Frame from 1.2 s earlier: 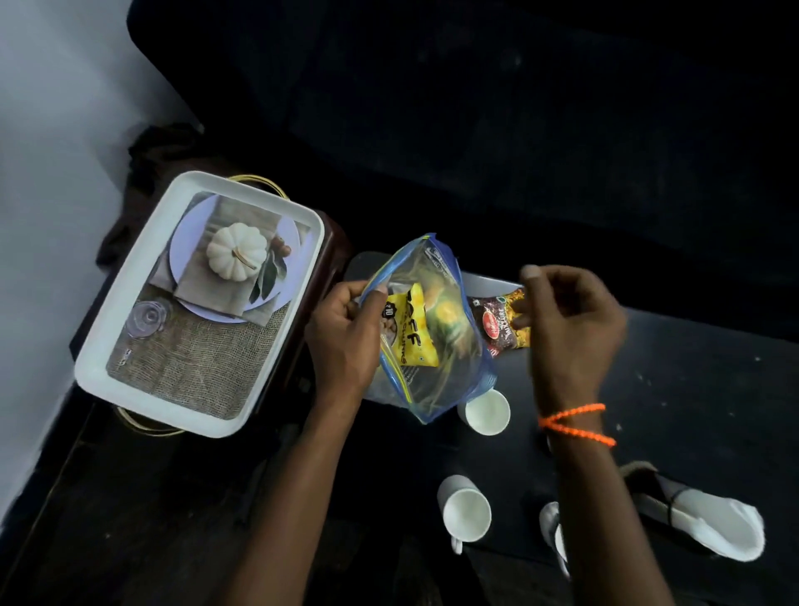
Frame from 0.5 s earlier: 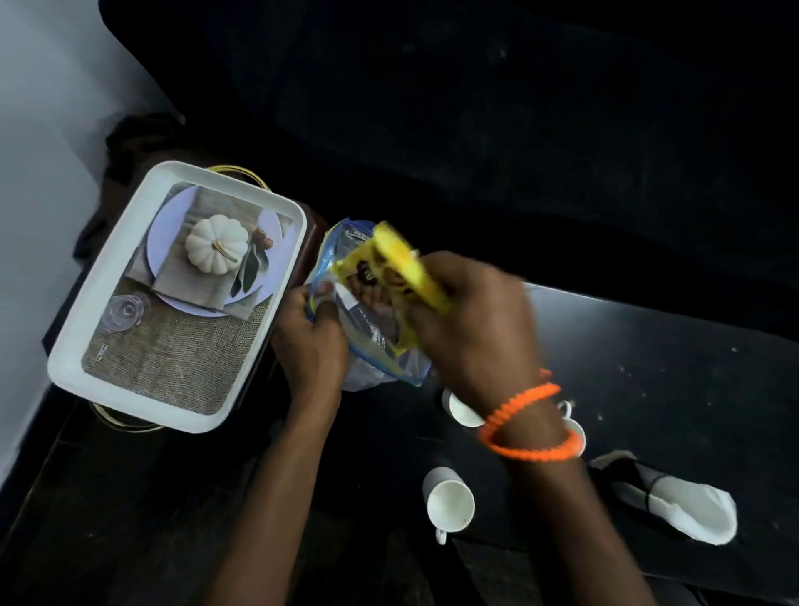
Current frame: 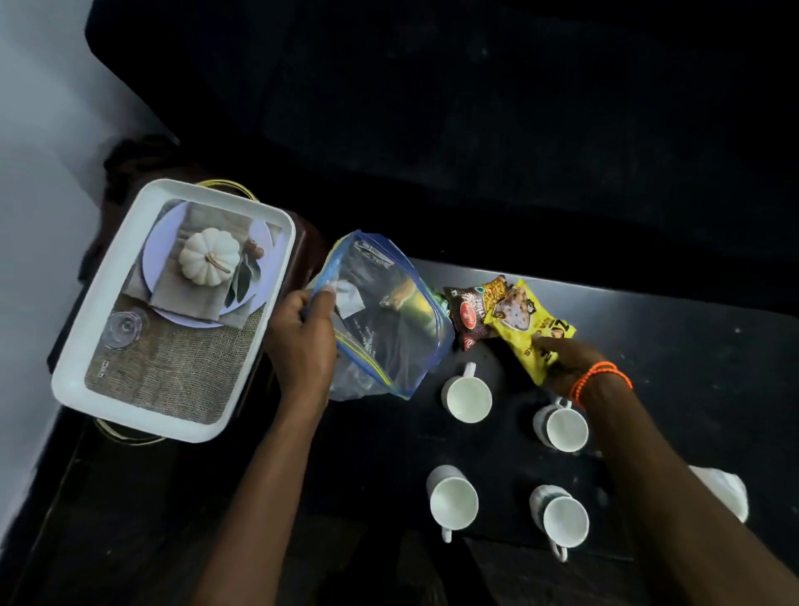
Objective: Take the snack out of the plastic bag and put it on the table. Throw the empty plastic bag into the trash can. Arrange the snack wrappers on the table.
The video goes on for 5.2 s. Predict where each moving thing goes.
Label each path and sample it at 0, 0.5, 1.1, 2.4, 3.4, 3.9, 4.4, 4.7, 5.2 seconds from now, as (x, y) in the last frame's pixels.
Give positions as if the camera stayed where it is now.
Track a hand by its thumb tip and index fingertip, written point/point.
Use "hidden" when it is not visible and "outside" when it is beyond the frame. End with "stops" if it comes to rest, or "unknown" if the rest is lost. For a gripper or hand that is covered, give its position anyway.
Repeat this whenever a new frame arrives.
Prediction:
clear zip bag with blue seal: (378, 319) (461, 292) (579, 349) outside hidden hidden hidden hidden hidden
yellow Zoff snack packet: (528, 325) (549, 336) (549, 336) (549, 336) (549, 336) (546, 330) (594, 328) (587, 333) (588, 335)
left hand: (326, 285)/(330, 315) (428, 220)/(433, 259) (648, 293)/(607, 274) outside (630, 314)/(638, 320) (540, 323)/(507, 319) (584, 333)/(594, 304) (584, 353)/(594, 302) (578, 329)/(578, 294)
right hand: (527, 342)/(526, 340) (475, 292)/(426, 287) (584, 318)/(601, 331) outside (730, 400)/(768, 366) (567, 339)/(584, 322) (616, 339)/(635, 310) (600, 361)/(605, 306) (611, 333)/(616, 295)

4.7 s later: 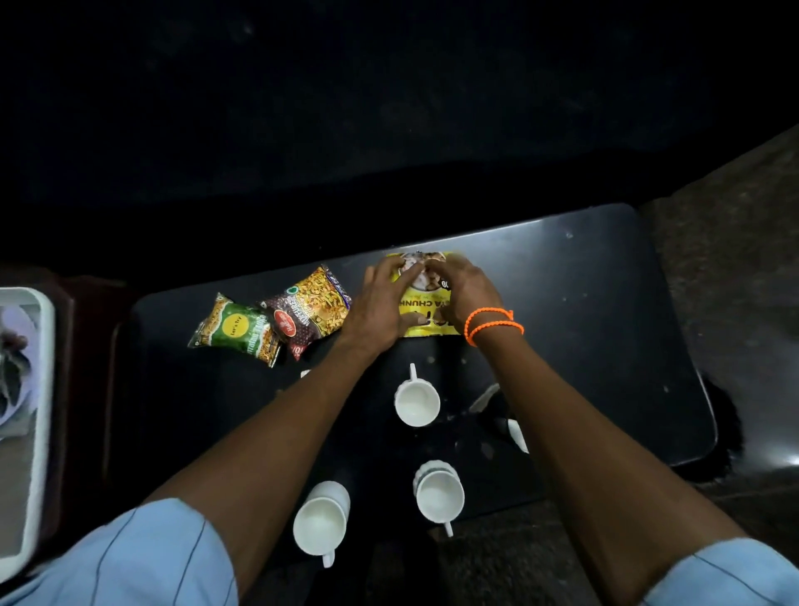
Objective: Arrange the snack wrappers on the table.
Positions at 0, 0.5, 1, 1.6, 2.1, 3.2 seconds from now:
brown mixture snack packet: (306, 310) (306, 310) (327, 299) (326, 311) stops
left hand: (423, 317)/(416, 262) (401, 297)/(394, 261) (314, 297)/(302, 278) (320, 347)/(312, 291) (234, 336)/(207, 316) (214, 338)/(195, 304)
right hand: (442, 319)/(430, 263) (439, 289)/(433, 248) (319, 315)/(348, 282) (342, 332)/(343, 287) (263, 335)/(258, 306) (220, 340)/(224, 286)

